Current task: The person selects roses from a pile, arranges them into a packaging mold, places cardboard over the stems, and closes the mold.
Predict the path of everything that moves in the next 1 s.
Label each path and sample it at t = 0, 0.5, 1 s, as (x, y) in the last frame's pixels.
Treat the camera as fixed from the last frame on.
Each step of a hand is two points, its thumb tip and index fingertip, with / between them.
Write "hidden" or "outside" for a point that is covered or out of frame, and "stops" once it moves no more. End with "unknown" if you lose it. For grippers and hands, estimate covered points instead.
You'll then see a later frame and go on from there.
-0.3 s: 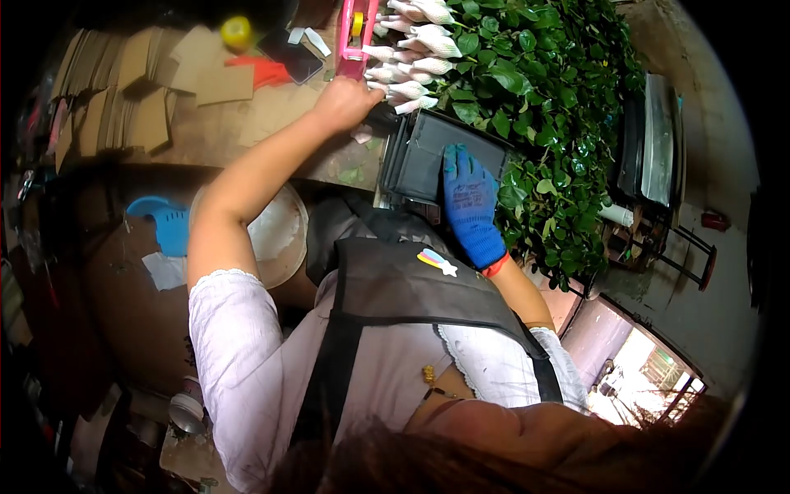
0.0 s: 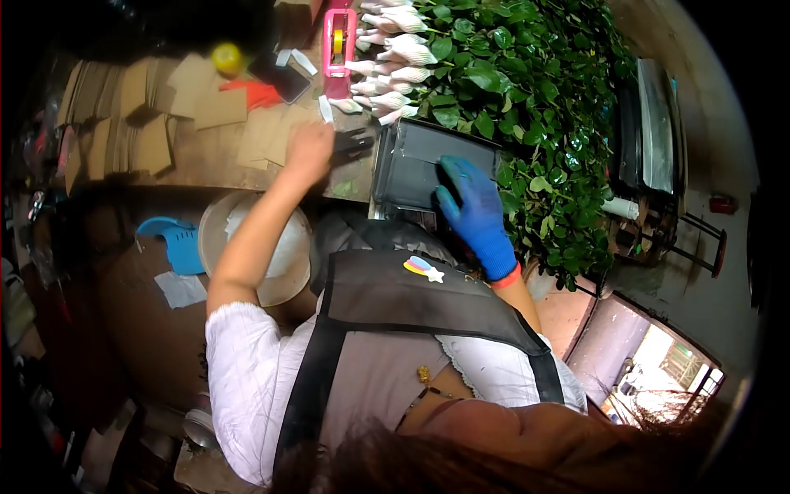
black stapler: (349, 146) (478, 195) (531, 196)
left hand: (325, 150)/(332, 129) (447, 215)/(458, 160) (454, 205)/(477, 161)
right hand: (443, 193)/(448, 154) (466, 225)/(498, 175) (515, 215)/(529, 188)

